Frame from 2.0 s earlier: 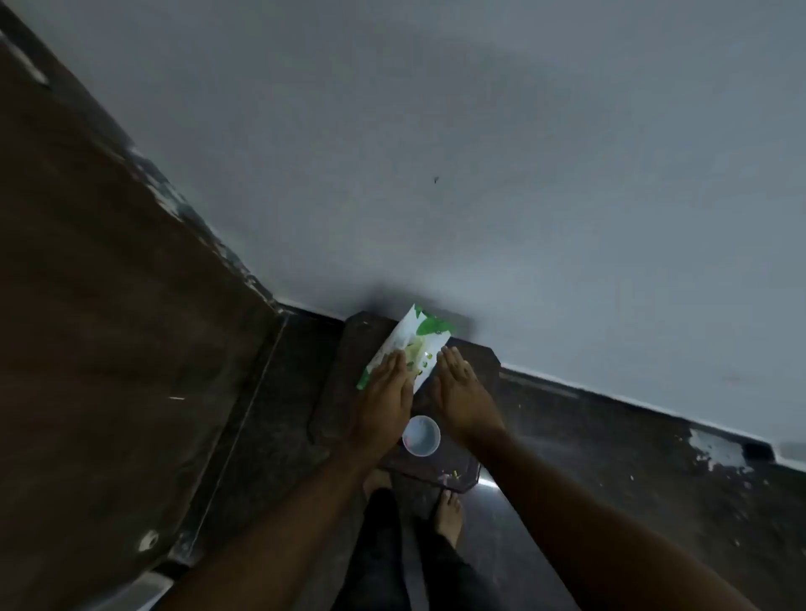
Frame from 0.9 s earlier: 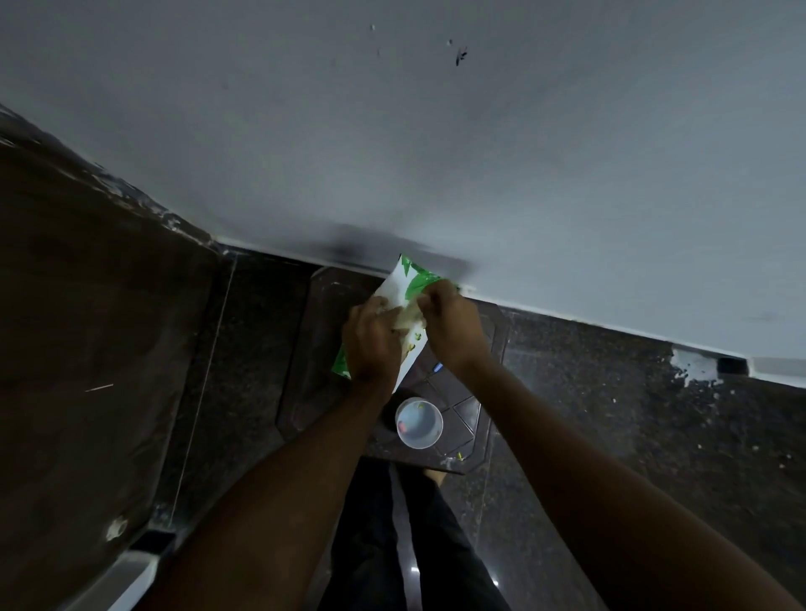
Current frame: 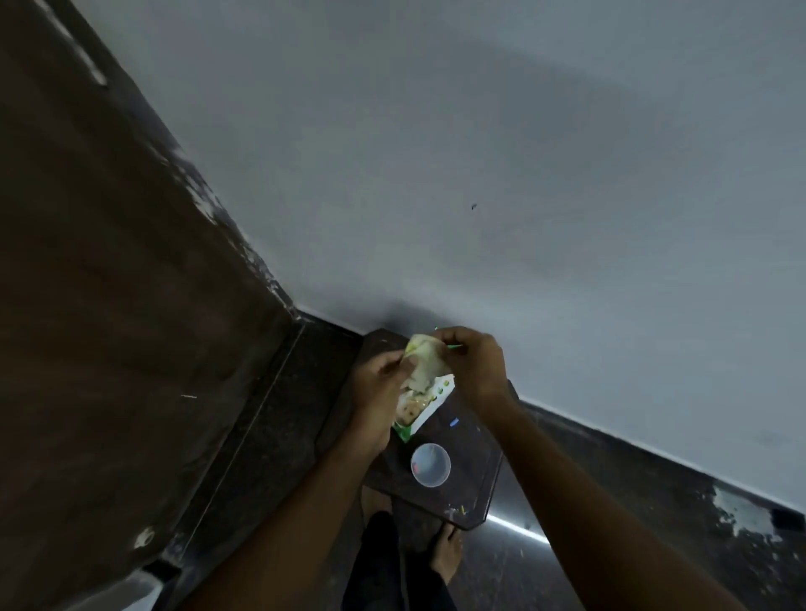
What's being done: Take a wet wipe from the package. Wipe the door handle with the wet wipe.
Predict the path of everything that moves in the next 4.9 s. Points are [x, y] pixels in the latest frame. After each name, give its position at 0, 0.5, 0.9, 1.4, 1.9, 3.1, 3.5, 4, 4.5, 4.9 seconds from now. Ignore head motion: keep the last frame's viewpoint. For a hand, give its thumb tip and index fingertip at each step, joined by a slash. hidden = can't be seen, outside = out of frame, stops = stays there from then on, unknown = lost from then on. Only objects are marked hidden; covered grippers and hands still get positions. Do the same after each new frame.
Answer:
pale wet wipe: [426, 359] [368, 415] [155, 535] outside outside outside outside outside outside outside
left hand: [413, 360]/[413, 355] [351, 416]/[368, 398] [143, 547]/[140, 540] outside outside outside outside outside outside outside
right hand: [443, 351]/[429, 342] [385, 424]/[377, 417] [185, 520]/[127, 544] outside outside outside outside outside outside outside

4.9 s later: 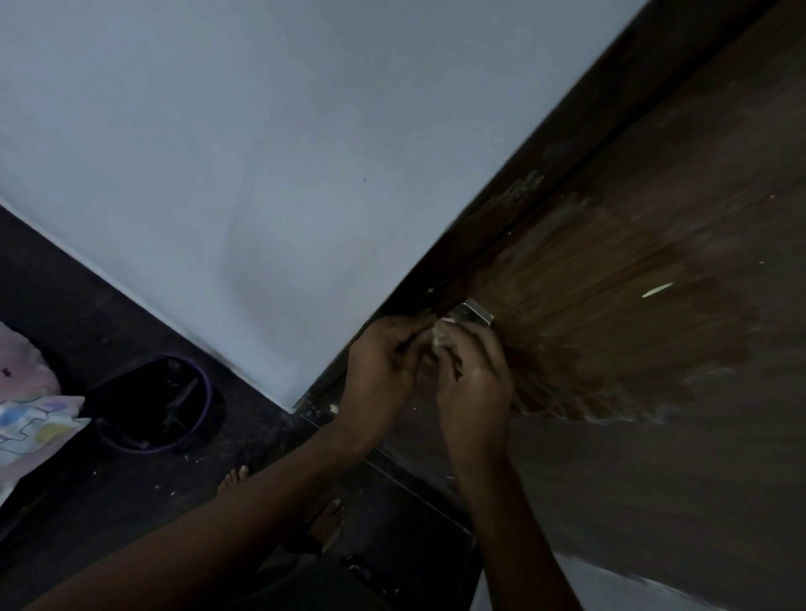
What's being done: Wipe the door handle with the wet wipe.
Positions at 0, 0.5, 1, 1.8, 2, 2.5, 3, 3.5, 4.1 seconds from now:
pale wet wipe: [440, 330] [440, 328] [430, 338] [427, 337] [429, 330] [444, 345] [465, 359] [452, 343] [510, 396]
left hand: [423, 334]/[432, 317] [428, 334]/[428, 311] [419, 347]/[421, 333] [420, 343]/[427, 336] [417, 342]/[423, 327] [422, 346]/[427, 333] [431, 350]/[434, 336] stops
right hand: [443, 349]/[441, 322] [479, 372]/[471, 353] [456, 363]/[457, 335] [435, 358]/[438, 335] [437, 345]/[438, 332] [446, 369]/[452, 345] [473, 371]/[467, 353] [443, 376]/[446, 347] [499, 420]/[518, 396]

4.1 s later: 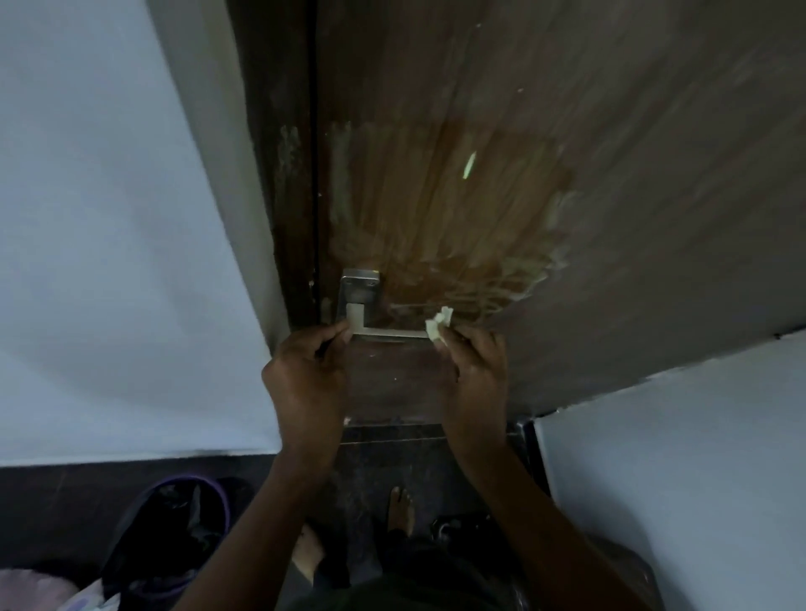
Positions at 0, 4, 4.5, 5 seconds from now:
pale wet wipe: [438, 324] [396, 350] [378, 306] [374, 301]
left hand: [342, 337]/[343, 321] [352, 349]/[351, 338] [329, 315]/[329, 303] [329, 304]/[329, 283]
right hand: [443, 349]/[445, 320] [397, 355]/[400, 356] [383, 294]/[386, 306] [379, 286]/[369, 292]

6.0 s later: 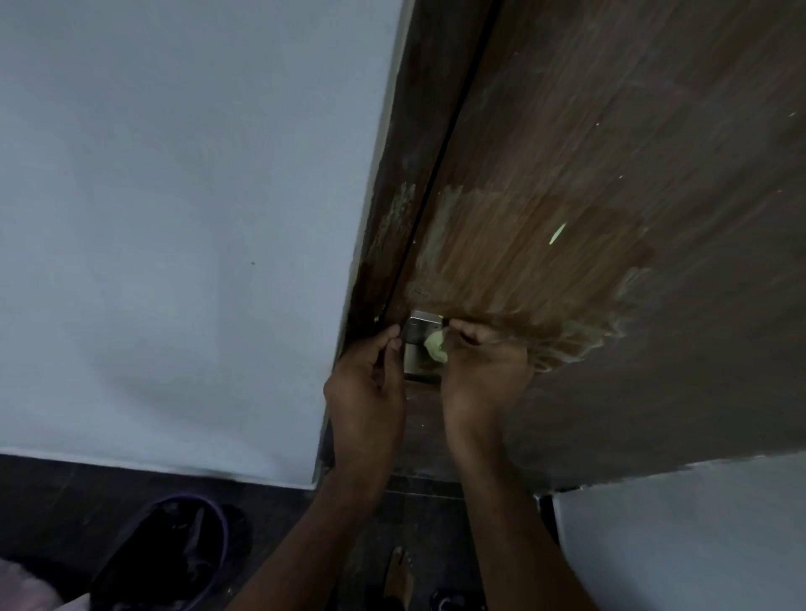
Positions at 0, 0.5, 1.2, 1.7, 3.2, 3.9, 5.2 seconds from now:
pale wet wipe: [436, 345] [441, 322] [460, 325] [437, 315] [400, 353] [399, 374] [396, 356]
left hand: [392, 345]/[394, 324] [388, 350]/[393, 330] [389, 344]/[393, 321] [387, 343]/[391, 322] [384, 366]/[388, 343] [396, 390]/[395, 371] [387, 368]/[395, 347]
right hand: [449, 326]/[448, 318] [441, 336]/[448, 315] [474, 344]/[463, 320] [440, 328]/[440, 315] [444, 368]/[428, 358] [430, 416]/[420, 404] [428, 382]/[414, 368]

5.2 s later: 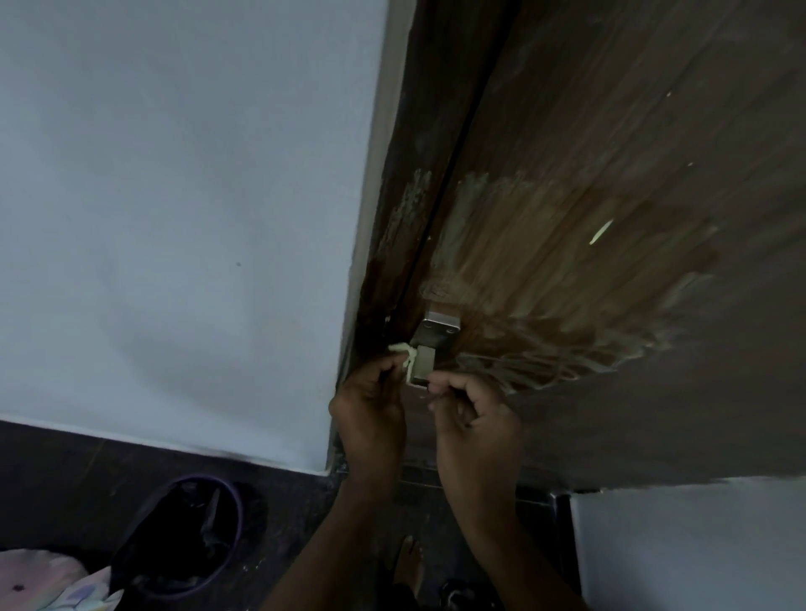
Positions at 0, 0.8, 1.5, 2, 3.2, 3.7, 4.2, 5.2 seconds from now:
pale wet wipe: [407, 359] [409, 380] [419, 369] [417, 387] [453, 393] [488, 408] [502, 401] [443, 369]
left hand: [398, 371]/[406, 350] [406, 383]/[407, 367] [401, 383]/[418, 364] [389, 382]/[394, 354] [444, 397]/[450, 378] [447, 403]/[450, 384] [442, 404]/[446, 386] [400, 387]/[404, 384]
right hand: [440, 391]/[425, 376] [433, 390]/[421, 382] [433, 385]/[428, 370] [428, 396]/[425, 386] [459, 410]/[465, 396] [497, 404]/[503, 399] [509, 400]/[505, 386] [436, 392]/[430, 380]

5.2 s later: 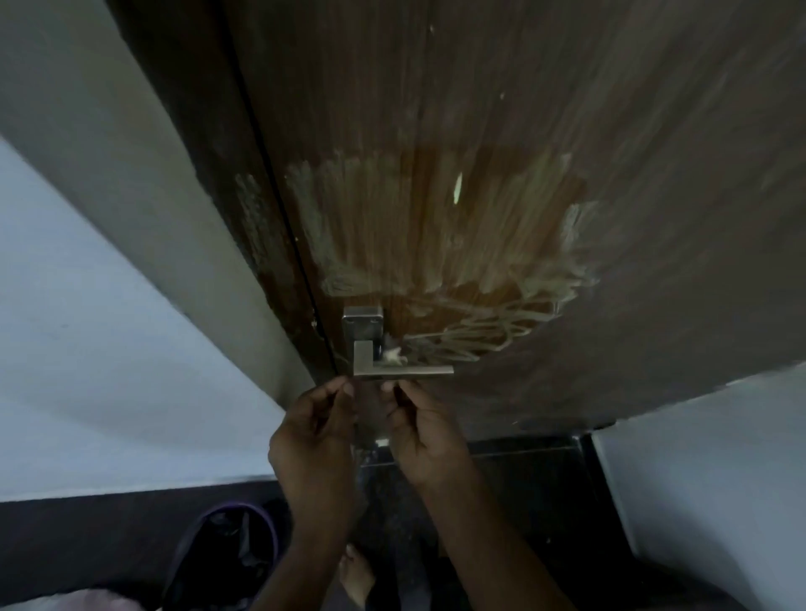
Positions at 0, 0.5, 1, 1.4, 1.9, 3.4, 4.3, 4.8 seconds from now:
pale wet wipe: [393, 357] [381, 360] [343, 362] [341, 358] [340, 334] [344, 299] [286, 282] [296, 302]
left hand: [345, 388]/[346, 384] [340, 382]/[356, 378] [344, 383]/[347, 363] [346, 372]/[358, 380] [339, 349]/[329, 321] [325, 353]/[314, 310] [341, 385]/[344, 358] [316, 398]/[314, 356]
right hand: [390, 382]/[382, 371] [377, 381]/[368, 373] [353, 387]/[339, 385] [352, 386]/[327, 390] [370, 400]/[352, 390] [353, 317]/[353, 286] [308, 294]/[289, 275] [318, 314]/[305, 299]

